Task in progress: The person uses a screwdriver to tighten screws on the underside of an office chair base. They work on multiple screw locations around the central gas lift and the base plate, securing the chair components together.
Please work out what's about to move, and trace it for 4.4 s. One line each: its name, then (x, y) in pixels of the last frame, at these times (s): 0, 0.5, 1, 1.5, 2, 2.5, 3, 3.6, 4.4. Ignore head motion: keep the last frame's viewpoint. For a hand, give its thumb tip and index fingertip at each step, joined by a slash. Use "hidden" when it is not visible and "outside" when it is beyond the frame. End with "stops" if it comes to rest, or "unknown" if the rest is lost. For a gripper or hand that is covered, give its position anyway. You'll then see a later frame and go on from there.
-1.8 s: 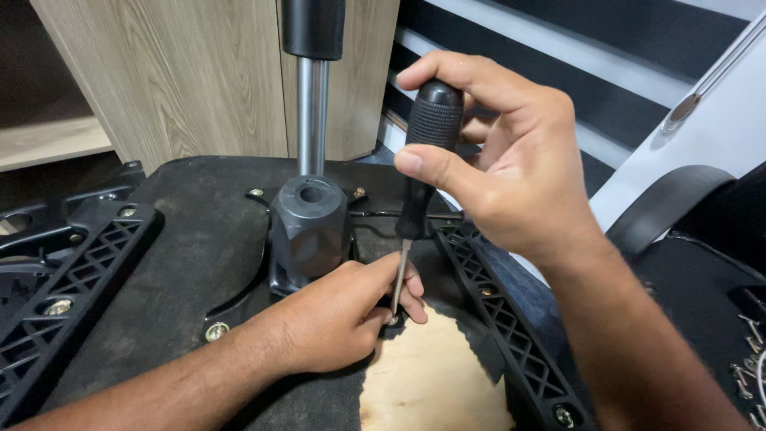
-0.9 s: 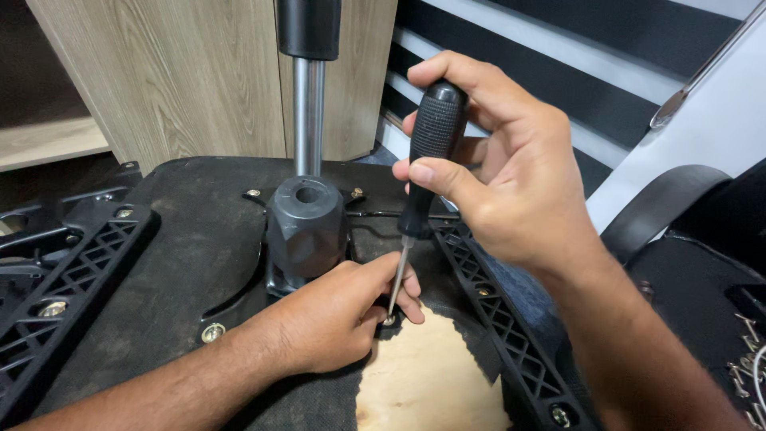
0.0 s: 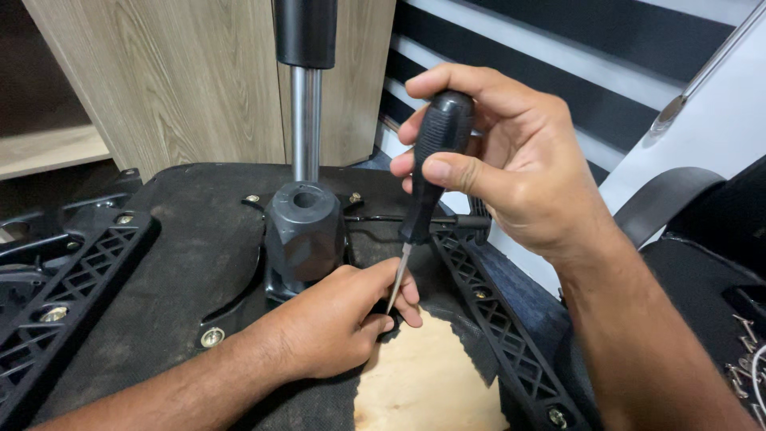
black-handled screwdriver: (427, 194) (424, 197) (408, 198) (409, 200) (423, 201) (408, 196) (415, 196) (407, 197) (404, 190)
right hand: (420, 166)/(411, 87) (408, 146)/(419, 73) (386, 181)/(390, 85) (390, 163)/(400, 78) (431, 91)/(409, 127) (394, 92)/(371, 94) (418, 69)/(381, 74) (402, 82)/(405, 102) (416, 84)/(376, 52)

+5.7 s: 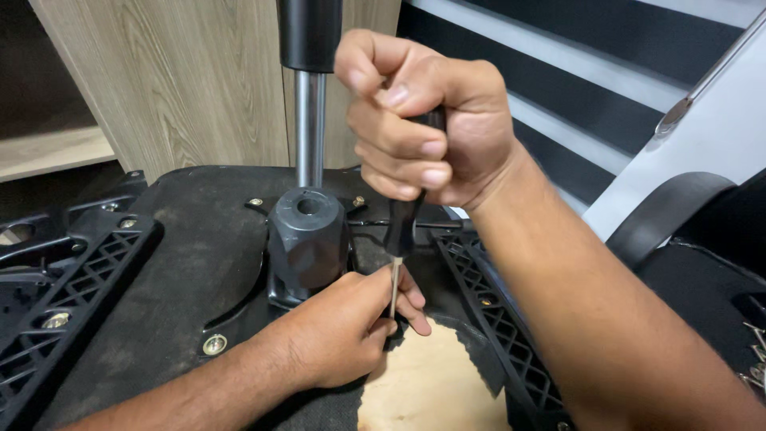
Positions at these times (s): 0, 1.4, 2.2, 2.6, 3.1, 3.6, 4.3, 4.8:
black-handled screwdriver: (406, 206) (727, 201) (478, 82) (398, 107) (392, 107) stops
left hand: (386, 329)/(410, 300) (372, 347)/(400, 313) (256, 148)/(255, 178) (335, 184)/(340, 175) (345, 195)/(356, 183) (340, 199)/(350, 187) (338, 204)/(349, 191) (331, 204)/(341, 191)
right hand: (403, 92)/(375, 93) (716, 129)/(705, 120) (488, 26)/(495, 6) (396, 68)/(407, 38) (392, 75)/(400, 47) (387, 75)/(394, 50) (399, 75)/(405, 46) (400, 73)/(406, 42)

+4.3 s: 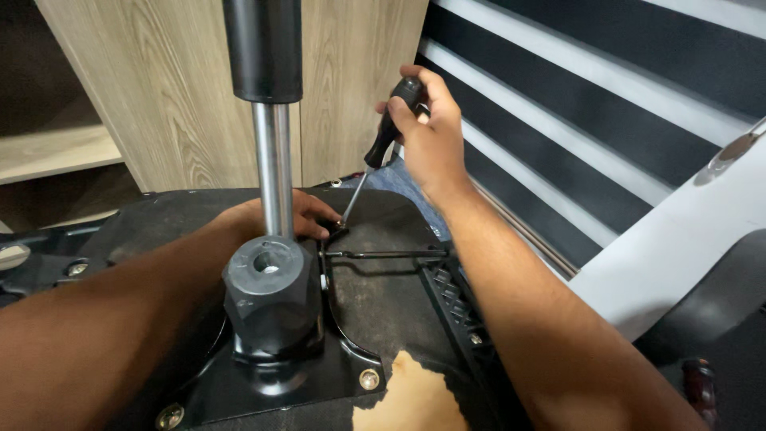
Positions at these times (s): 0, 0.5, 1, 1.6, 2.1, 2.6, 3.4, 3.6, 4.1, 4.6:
black-handled screwdriver: (383, 141) (383, 137) (383, 140) (390, 148) (365, 145) (371, 146) (379, 144) (380, 146) (377, 149) (373, 144)
left hand: (326, 238)/(340, 221) (319, 236)/(332, 220) (325, 237)/(338, 214) (327, 237)/(356, 210) (339, 225)/(345, 214) (335, 228)/(344, 219) (338, 230)/(349, 223) (338, 231)/(351, 223) (329, 231)/(348, 222) (328, 229)/(348, 220)
right hand: (392, 103)/(400, 69) (393, 101)/(401, 65) (393, 102)/(403, 66) (376, 113)/(405, 81) (346, 127)/(364, 76) (361, 117)/(382, 85) (382, 105)/(398, 56) (374, 120)/(388, 75) (373, 135)/(384, 77) (364, 124)/(380, 75)

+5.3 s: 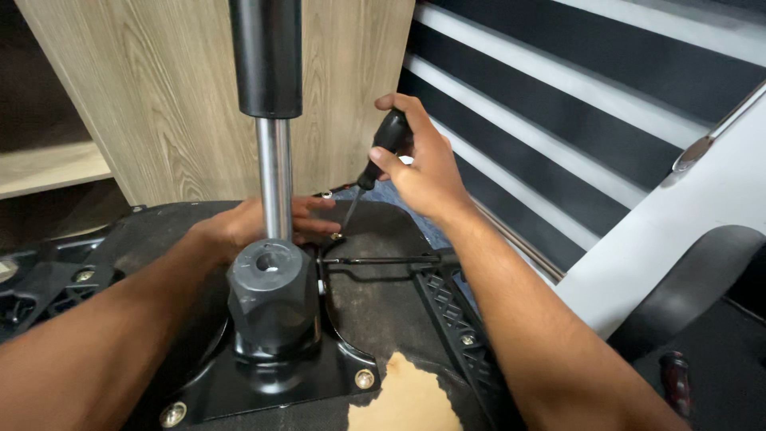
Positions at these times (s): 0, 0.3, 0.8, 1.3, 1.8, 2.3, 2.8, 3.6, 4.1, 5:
left hand: (306, 211)/(323, 209) (308, 208)/(331, 215) (314, 214)/(325, 218) (311, 212)/(325, 218) (309, 215)/(325, 217) (307, 218)/(322, 220) (306, 218)/(324, 222) (306, 214)/(308, 217) (308, 218)/(319, 220) (307, 218)/(308, 220)
right hand: (374, 155)/(379, 107) (381, 158)/(387, 109) (384, 156)/(392, 107) (386, 157)/(394, 108) (379, 151)/(400, 108) (379, 132)/(396, 104) (377, 140)/(395, 102) (381, 135)/(390, 94) (381, 133)/(390, 97) (372, 137)/(385, 87)

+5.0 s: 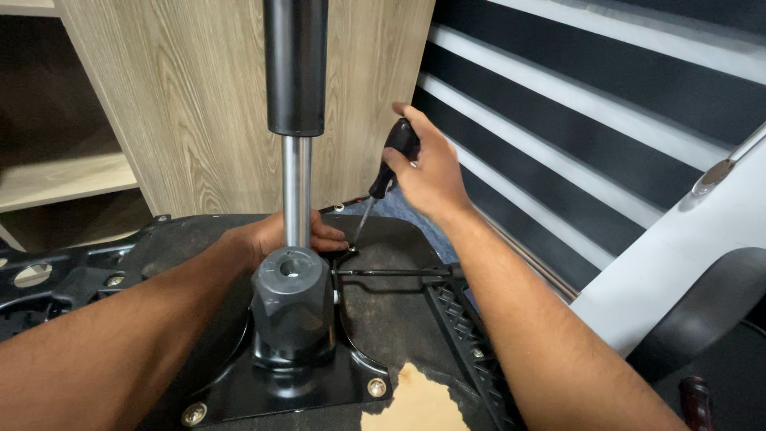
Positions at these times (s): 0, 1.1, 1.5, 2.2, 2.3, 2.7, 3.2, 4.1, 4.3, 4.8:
right hand: (384, 152)/(397, 107) (385, 152)/(402, 121) (381, 162)/(400, 123) (387, 145)/(398, 103) (386, 145)/(395, 103) (388, 143)/(395, 104) (388, 148)/(398, 106) (385, 158)/(400, 106) (381, 158)/(404, 118) (374, 147)/(389, 114)

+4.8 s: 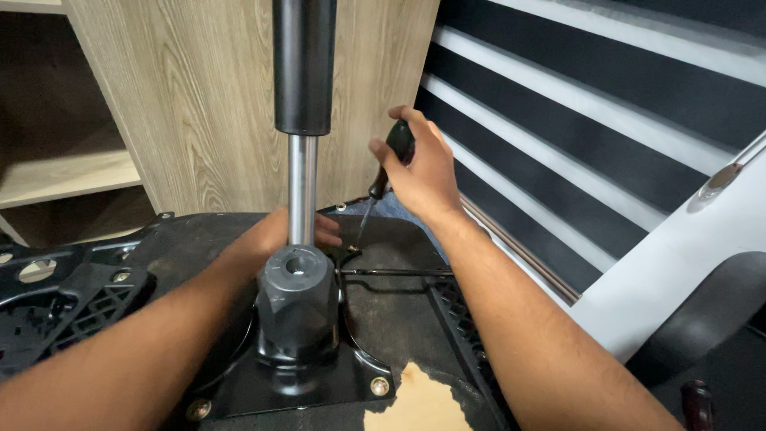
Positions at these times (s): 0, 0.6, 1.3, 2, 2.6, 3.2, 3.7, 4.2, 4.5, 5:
left hand: (317, 216)/(331, 227) (318, 220)/(334, 219) (319, 249)/(321, 236) (310, 248)/(314, 249) (316, 252)/(320, 255) (311, 243)/(321, 247) (310, 244)/(320, 249) (298, 229)/(321, 226) (298, 224)/(319, 240) (312, 240)/(318, 241)
right hand: (379, 149)/(394, 116) (386, 131)/(399, 100) (371, 148)/(387, 108) (379, 157)/(394, 116) (385, 148)/(402, 106) (373, 149)/(387, 105) (377, 148)/(391, 106) (380, 152)/(392, 105) (373, 151)/(391, 106) (369, 158)/(385, 113)

